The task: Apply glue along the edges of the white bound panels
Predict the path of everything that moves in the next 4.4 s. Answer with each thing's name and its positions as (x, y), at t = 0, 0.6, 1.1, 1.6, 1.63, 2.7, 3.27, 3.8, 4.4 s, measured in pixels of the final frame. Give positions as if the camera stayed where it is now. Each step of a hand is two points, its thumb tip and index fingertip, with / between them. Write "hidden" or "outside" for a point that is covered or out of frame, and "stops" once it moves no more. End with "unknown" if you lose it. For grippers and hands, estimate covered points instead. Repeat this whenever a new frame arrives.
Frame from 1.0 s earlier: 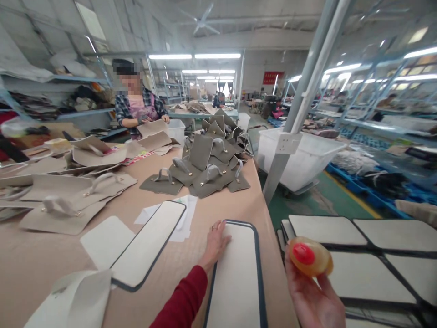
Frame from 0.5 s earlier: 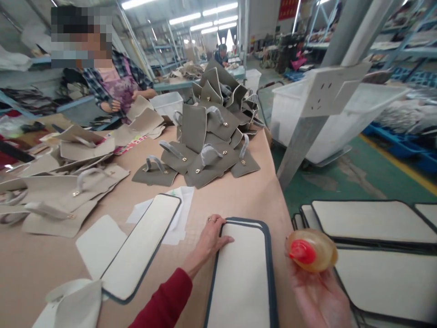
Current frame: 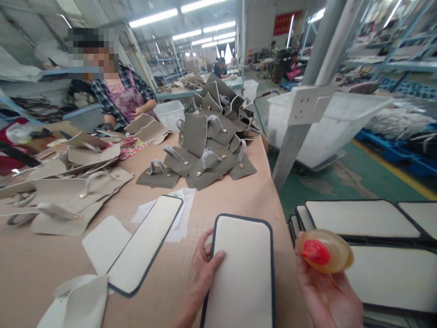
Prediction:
glue squeeze bottle with red nozzle: (325, 251) outside hidden hidden hidden hidden hidden hidden hidden
white panel with dark bound edge: (240, 275) outside outside outside outside outside hidden hidden outside
left hand: (223, 250)/(216, 235) outside outside unknown
right hand: (332, 256)/(320, 241) outside unknown

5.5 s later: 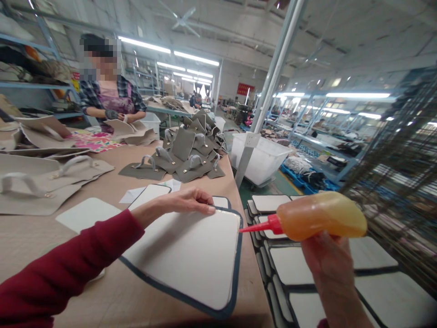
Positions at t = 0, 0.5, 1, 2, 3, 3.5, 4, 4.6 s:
glue squeeze bottle with red nozzle: (318, 217) (306, 215) (306, 218) (305, 225) (317, 206) (323, 194) (313, 204) (311, 215)
white panel with dark bound edge: (188, 249) (185, 248) (181, 244) (175, 237) (179, 235) (178, 245) (172, 267) (169, 265)
left hand: (217, 213)/(208, 217) (214, 210)/(207, 215) (213, 206)/(208, 210) (205, 200)/(200, 205) (204, 189)/(199, 195) (209, 212)/(204, 216) (210, 231)/(208, 233) (199, 208)/(191, 216)
right hand: (317, 224)/(323, 209) (307, 220)/(312, 207) (304, 225)/(307, 212) (301, 232)/(304, 208) (319, 211)/(325, 195) (320, 203)/(322, 185) (310, 215)/(307, 190) (313, 225)/(312, 205)

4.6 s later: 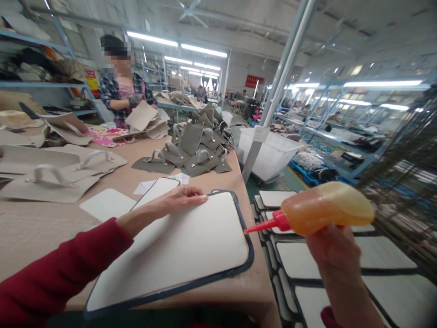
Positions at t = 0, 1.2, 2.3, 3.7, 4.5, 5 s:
glue squeeze bottle with red nozzle: (323, 209) (327, 222) (307, 198) (288, 203) (287, 206) (288, 209)
white panel with dark bound edge: (181, 250) (190, 234) (195, 234) (195, 236) (191, 241) (193, 237)
left hand: (209, 199)/(201, 206) (201, 188)/(196, 196) (196, 193)/(198, 200) (194, 201)/(192, 194) (197, 192)/(196, 189) (198, 187)/(199, 183)
right hand: (325, 218)/(324, 199) (316, 226)/(342, 211) (303, 205)/(324, 191) (284, 208)/(300, 193) (282, 211)/(293, 199) (284, 213)/(292, 200)

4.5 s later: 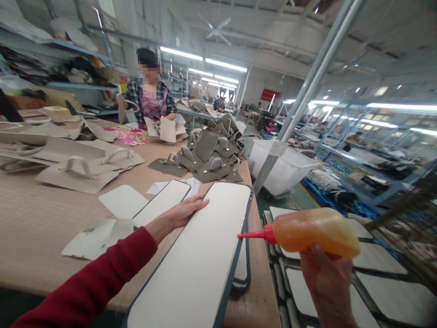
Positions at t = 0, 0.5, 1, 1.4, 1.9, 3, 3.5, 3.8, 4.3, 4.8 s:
glue squeeze bottle with red nozzle: (313, 232) (315, 236) (316, 241) (316, 242) (307, 239) (305, 243) (285, 243) (262, 234) (317, 213) (302, 200)
white panel with dark bound edge: (201, 252) (204, 248) (209, 240) (211, 231) (209, 219) (211, 199) (216, 197) (217, 190) (213, 211) (207, 215)
left hand: (212, 202)/(210, 197) (214, 196)/(213, 192) (214, 191)/(214, 189) (214, 186)/(210, 186) (210, 182)/(208, 181) (199, 174)/(198, 172) (200, 175)/(200, 173) (200, 170)/(197, 170) (213, 170)/(208, 168) (218, 170)/(211, 168)
right hand: (308, 238)/(320, 226) (310, 241)/(319, 227) (313, 248)/(320, 229) (313, 251)/(317, 233) (302, 248)/(306, 232) (292, 243)/(320, 238) (277, 243)/(318, 242) (267, 238)/(279, 229) (315, 213)/(324, 204) (296, 203)/(314, 194)

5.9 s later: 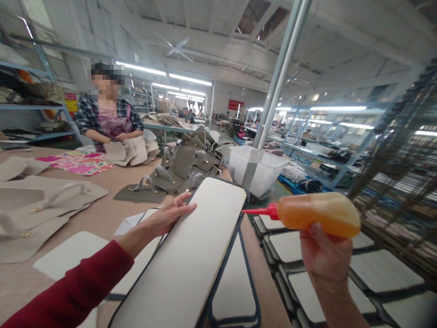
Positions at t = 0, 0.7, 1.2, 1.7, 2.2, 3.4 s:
glue squeeze bottle with red nozzle: (315, 214) (314, 239) (322, 213) (332, 218) (339, 204) (287, 225)
white panel with dark bound edge: (190, 255) (188, 249) (192, 249) (190, 242) (181, 269) (209, 228)
left hand: (198, 206)/(195, 199) (193, 205)/(191, 199) (195, 213)/(194, 206) (190, 212)/(190, 206) (184, 226)/(194, 212) (200, 211)/(192, 202)
right hand: (310, 219)/(325, 210) (318, 247)/(315, 228) (318, 217)/(336, 208) (334, 227)/(332, 209) (337, 216)/(334, 193) (293, 223)/(287, 220)

